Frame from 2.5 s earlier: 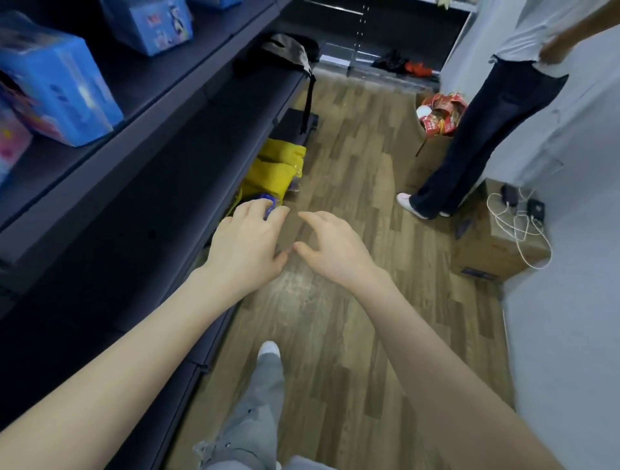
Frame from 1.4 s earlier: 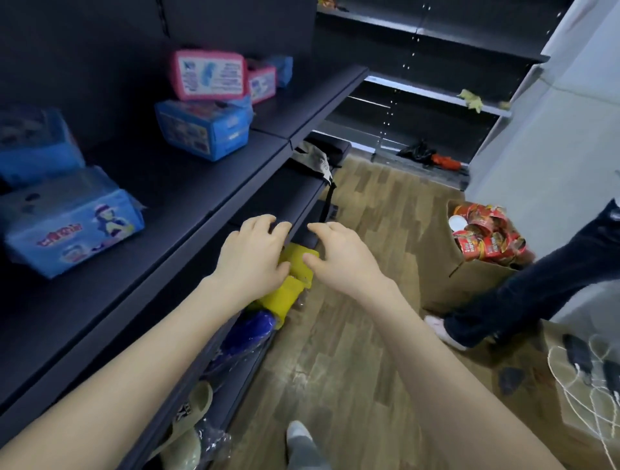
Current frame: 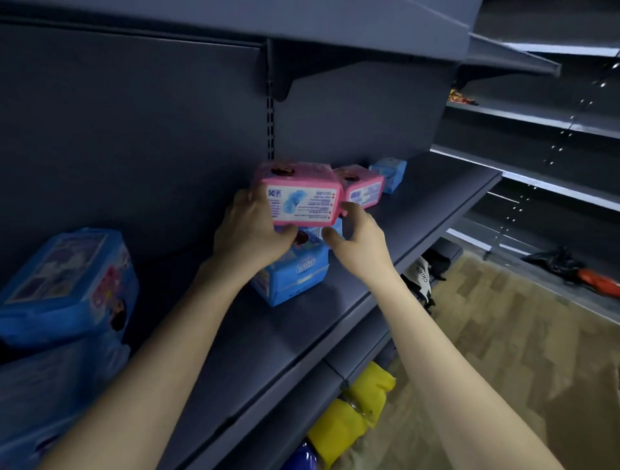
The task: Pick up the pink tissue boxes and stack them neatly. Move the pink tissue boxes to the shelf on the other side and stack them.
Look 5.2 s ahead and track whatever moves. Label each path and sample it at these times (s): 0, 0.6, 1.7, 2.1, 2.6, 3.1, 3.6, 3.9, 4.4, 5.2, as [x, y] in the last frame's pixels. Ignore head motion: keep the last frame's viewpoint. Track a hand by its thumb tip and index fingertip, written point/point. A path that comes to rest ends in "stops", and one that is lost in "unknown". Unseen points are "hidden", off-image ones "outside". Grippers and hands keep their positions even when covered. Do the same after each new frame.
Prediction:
pink tissue pack: [298, 194] [293, 192] [311, 166] [298, 163] [280, 165] [267, 189] [268, 214] [262, 216] [190, 248] hidden
left hand: [292, 224]/[271, 192] [264, 167]/[278, 193] [328, 186]/[244, 160] [319, 171]/[265, 167] [324, 190]/[248, 187] [282, 205]/[201, 174] [280, 238]/[234, 193] [279, 237]/[218, 199] [202, 280]/[138, 242] unknown
right hand: [325, 226]/[333, 202] [327, 176]/[316, 198] [325, 198]/[303, 181] [304, 212]/[341, 154] [299, 219]/[308, 162] [304, 224]/[297, 171] [284, 218]/[273, 171] [278, 219]/[266, 175] [206, 248]/[177, 180] unknown

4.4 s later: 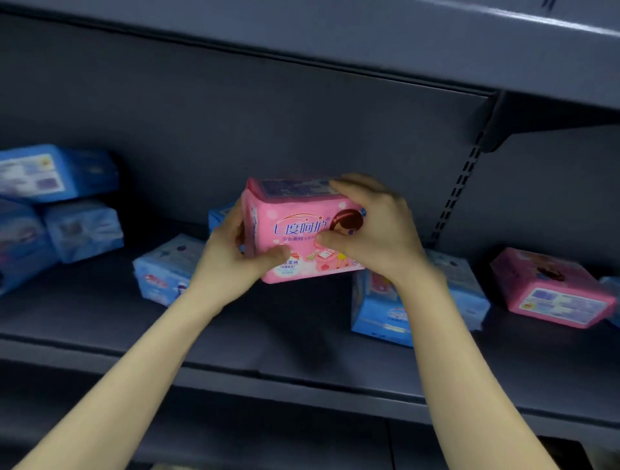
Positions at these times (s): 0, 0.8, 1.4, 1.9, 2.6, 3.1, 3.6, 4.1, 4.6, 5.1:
pink tissue pack: [305, 230] outside outside outside hidden outside outside outside outside outside
left hand: [292, 253]/[275, 206] outside unknown
right hand: [313, 235]/[326, 179] outside outside outside unknown

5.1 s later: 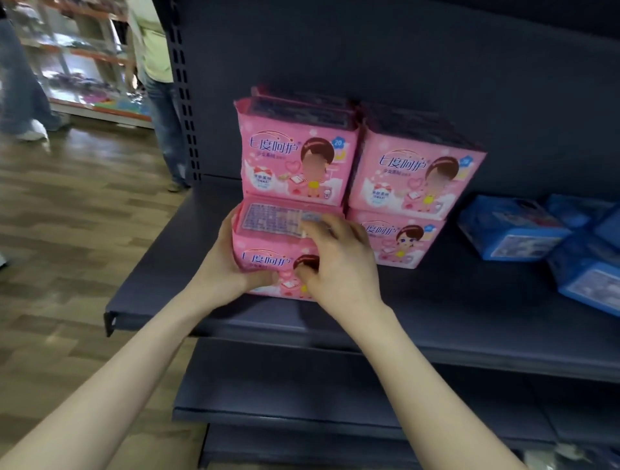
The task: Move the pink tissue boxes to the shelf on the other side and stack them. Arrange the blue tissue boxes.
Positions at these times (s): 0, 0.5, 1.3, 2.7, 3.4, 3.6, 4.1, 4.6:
pink tissue pack: [287, 249] [283, 248] [326, 269] hidden hidden hidden hidden hidden
left hand: [286, 281]/[260, 210] [281, 279]/[226, 197] [507, 362]/[538, 311] outside outside outside outside outside
right hand: [304, 272]/[306, 230] [297, 259]/[300, 218] [550, 344]/[575, 299] outside outside outside outside outside

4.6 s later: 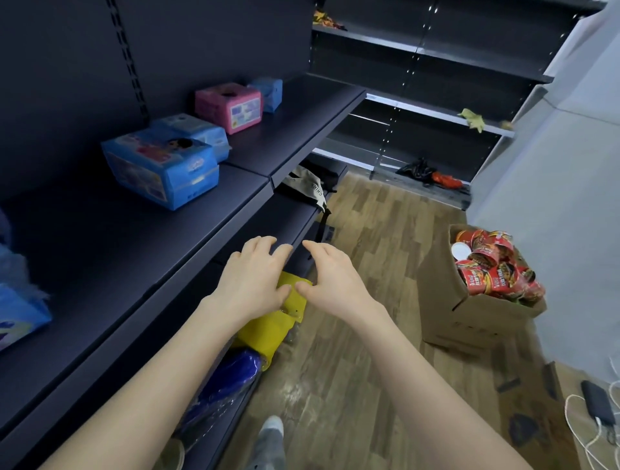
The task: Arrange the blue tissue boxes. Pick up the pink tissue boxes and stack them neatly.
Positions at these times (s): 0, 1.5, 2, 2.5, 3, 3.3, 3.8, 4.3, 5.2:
pink tissue pack: [229, 108] [229, 108] [234, 105] [234, 96] [237, 91] [257, 117] [264, 125] [252, 127] [289, 178]
left hand: [293, 279]/[290, 236] [254, 125]/[223, 102] [241, 126]/[219, 110] [247, 89]/[213, 81] [248, 69]/[214, 47] [275, 103]/[257, 67] [272, 119]/[249, 72] [261, 131]/[223, 116] [303, 176]/[284, 165]
right hand: [294, 279]/[304, 234] [271, 121]/[265, 96] [260, 111]/[253, 95] [256, 115]/[248, 110] [267, 116]/[267, 121] [274, 90]/[271, 81] [273, 101]/[260, 82] [269, 126]/[247, 95] [306, 173]/[272, 141]

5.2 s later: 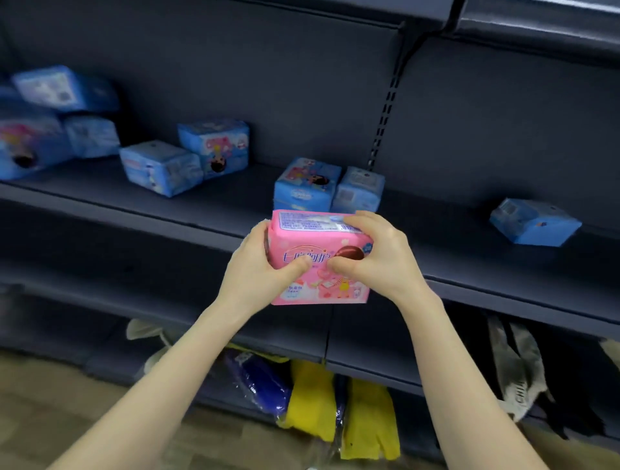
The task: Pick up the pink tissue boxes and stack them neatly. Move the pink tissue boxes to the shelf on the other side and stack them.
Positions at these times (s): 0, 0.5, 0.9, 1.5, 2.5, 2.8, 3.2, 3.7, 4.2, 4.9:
pink tissue pack: [320, 257] [141, 295] [72, 325] outside outside outside outside outside outside outside
left hand: [311, 259]/[290, 227] [95, 302]/[62, 284] [21, 323]/outside outside outside outside outside outside outside outside
right hand: [323, 264]/[338, 214] [121, 302]/[124, 258] [36, 315]/[27, 283] outside outside outside outside outside outside outside

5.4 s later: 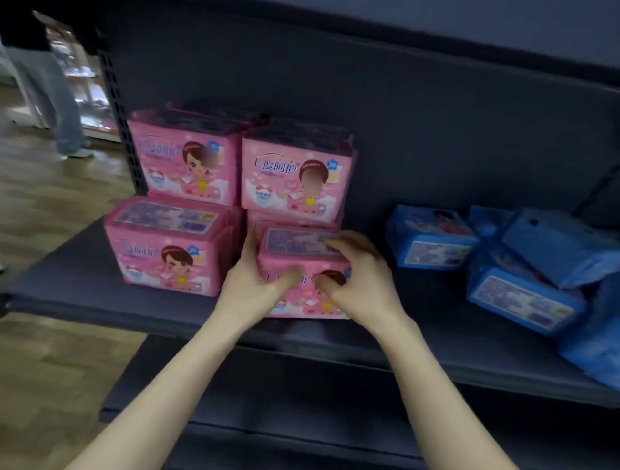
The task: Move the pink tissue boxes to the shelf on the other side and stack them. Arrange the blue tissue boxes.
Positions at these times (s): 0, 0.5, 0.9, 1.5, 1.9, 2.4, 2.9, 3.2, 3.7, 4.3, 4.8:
pink tissue pack: [304, 271] [304, 271] [300, 272] [297, 274] [293, 272] [288, 264] [259, 266] [259, 266] hidden hidden hidden
left hand: [310, 269]/[262, 217] [289, 267]/[279, 217] [271, 276]/[270, 231] [248, 292]/[254, 254] [246, 289]/[257, 251] [325, 258]/[327, 224] [463, 295]/[464, 254] [526, 312]/[519, 255] [504, 287]/[492, 221] [496, 281]/[478, 229] [505, 282]/[486, 232]
right hand: [317, 275]/[321, 236] [305, 272]/[308, 236] [292, 270]/[299, 233] [289, 268]/[298, 233] [288, 269]/[299, 233] [326, 271]/[334, 235] [458, 291]/[472, 253] [551, 306]/[568, 259] [557, 307]/[576, 245] [538, 321]/[564, 265] [553, 315]/[573, 264]

